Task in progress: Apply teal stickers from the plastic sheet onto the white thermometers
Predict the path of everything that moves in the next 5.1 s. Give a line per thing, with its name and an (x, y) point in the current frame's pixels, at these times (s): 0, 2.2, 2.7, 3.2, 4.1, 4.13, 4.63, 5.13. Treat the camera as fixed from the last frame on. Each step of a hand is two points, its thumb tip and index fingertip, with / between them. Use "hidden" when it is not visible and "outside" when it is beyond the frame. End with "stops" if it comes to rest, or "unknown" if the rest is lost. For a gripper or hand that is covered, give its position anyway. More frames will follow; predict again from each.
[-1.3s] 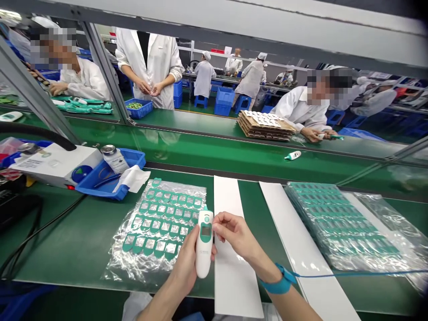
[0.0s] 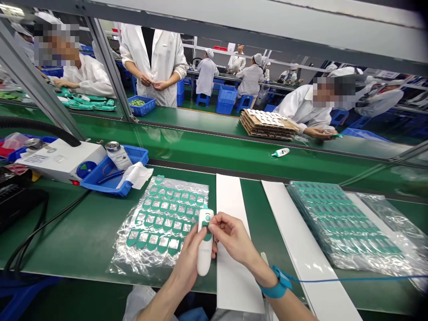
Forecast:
white thermometer: (205, 242) (160, 143) stops
white thermometer: (281, 152) (241, 149) (151, 247) (155, 247) (162, 245) (163, 245) (169, 246) (177, 249)
teal sticker: hidden hidden hidden hidden (200, 201) (200, 201) (203, 199) (179, 238)
right hand: (208, 224)/(212, 229) (235, 150)/(236, 150) (146, 222)/(150, 222) (189, 197)/(192, 195) (202, 194)/(205, 197) (202, 194)/(205, 197) (204, 194)/(208, 200) (185, 222)/(190, 229)

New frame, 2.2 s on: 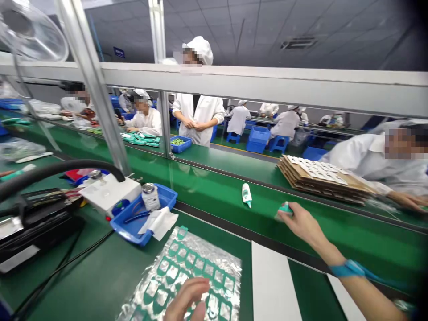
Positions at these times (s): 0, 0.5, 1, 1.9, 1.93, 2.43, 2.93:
white thermometer: (286, 210) outside outside outside outside outside outside
teal sticker: hidden hidden hidden (230, 288) (230, 288) (237, 297) outside
right hand: (280, 213)/(280, 212) outside (219, 291)/(221, 280) (234, 277)/(237, 281) (233, 277)/(236, 280) (239, 289)/(244, 297) outside

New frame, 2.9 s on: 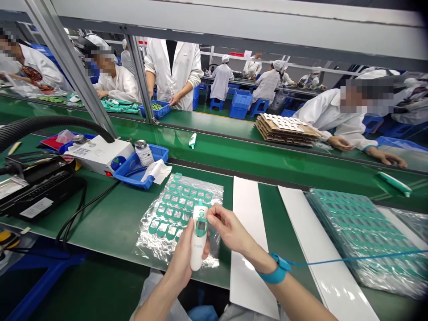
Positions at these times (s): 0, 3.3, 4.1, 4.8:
white thermometer: (199, 237) hidden (227, 241) (219, 239)
teal sticker: (201, 227) hidden (228, 231) (220, 229)
right hand: (207, 214)/(210, 222) (242, 188)/(242, 191) (241, 196)/(243, 200) (223, 222)/(225, 228)

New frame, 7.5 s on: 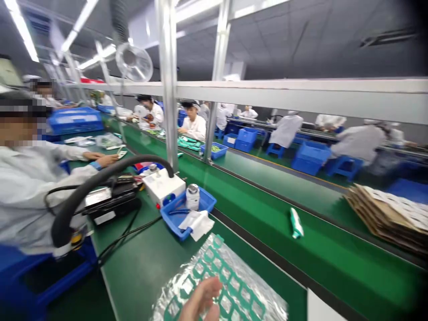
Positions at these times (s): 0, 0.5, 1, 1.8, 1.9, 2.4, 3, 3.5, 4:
teal sticker: hidden hidden hidden hidden (217, 243) (205, 293) outside outside outside

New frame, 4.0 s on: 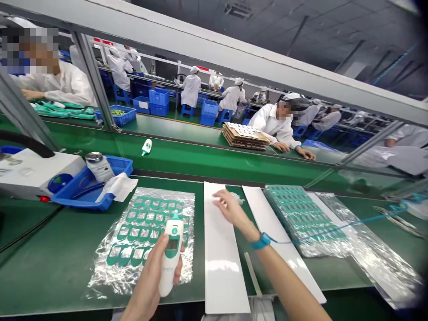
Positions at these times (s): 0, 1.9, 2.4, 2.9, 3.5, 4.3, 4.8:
white thermometer: (171, 254) hidden hidden hidden (141, 261) (140, 261) (150, 259)
teal sticker: (173, 246) hidden hidden hidden (143, 251) (141, 249) (150, 247)
teal sticker: hidden (185, 225) hidden hidden (142, 244) (192, 214) hidden
right hand: (214, 204)/(211, 201) (187, 216)/(193, 222) unknown

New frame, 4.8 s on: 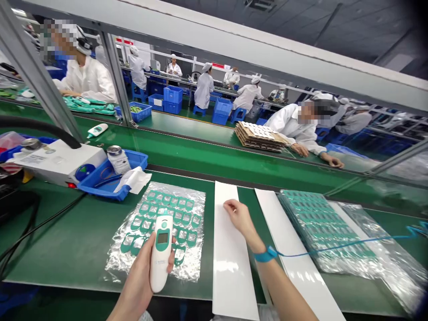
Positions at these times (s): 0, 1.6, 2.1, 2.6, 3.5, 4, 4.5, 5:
white thermometer: (161, 251) hidden hidden (223, 237) (196, 244) stops
teal sticker: (162, 240) hidden hidden (224, 238) (197, 234) stops
right hand: (224, 205)/(224, 208) (234, 198)/(236, 199) (234, 200)/(233, 199) (238, 196)/(238, 198) (201, 225)/(203, 232) (198, 226)/(202, 235) stops

